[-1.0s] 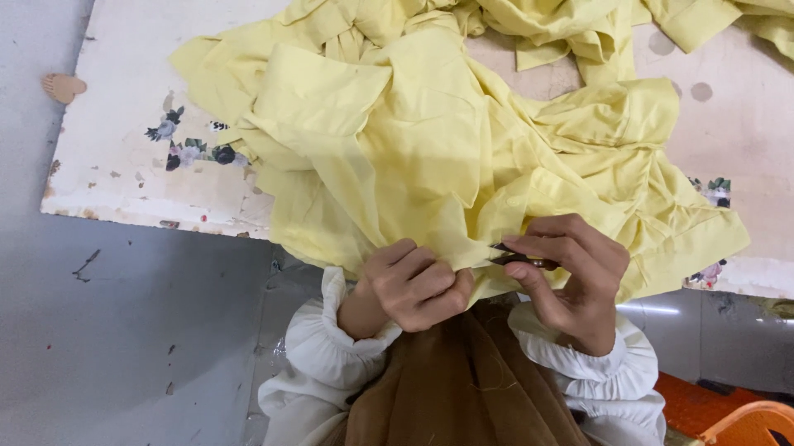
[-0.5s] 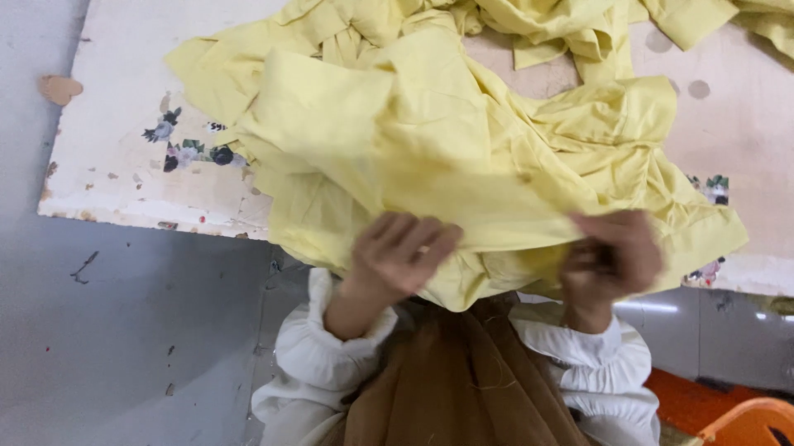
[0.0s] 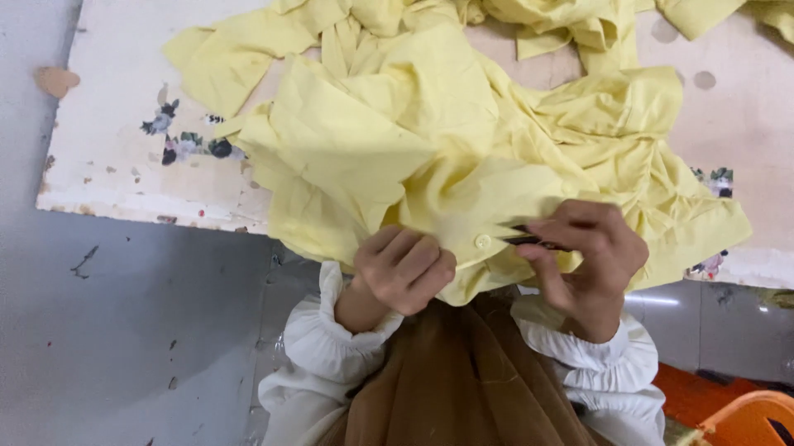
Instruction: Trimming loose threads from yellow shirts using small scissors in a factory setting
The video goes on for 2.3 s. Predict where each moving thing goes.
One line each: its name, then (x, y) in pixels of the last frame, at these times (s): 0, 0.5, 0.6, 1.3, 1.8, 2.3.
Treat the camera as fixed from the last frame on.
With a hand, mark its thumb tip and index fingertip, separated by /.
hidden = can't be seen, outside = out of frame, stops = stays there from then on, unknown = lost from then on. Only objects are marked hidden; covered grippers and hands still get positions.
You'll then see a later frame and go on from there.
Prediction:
small thread scissors: (533, 239) (564, 254) (531, 249) (612, 198) (529, 240) (570, 257)
left hand: (438, 240)/(441, 265) (448, 246)/(445, 264) (449, 239)/(448, 258) (451, 238)/(453, 232) (469, 236)/(469, 238) (408, 185)/(419, 204)
right hand: (523, 235)/(538, 220) (527, 275)/(536, 258) (487, 252)/(507, 220) (580, 156)/(594, 138) (502, 236)/(505, 230) (560, 227)/(544, 231)

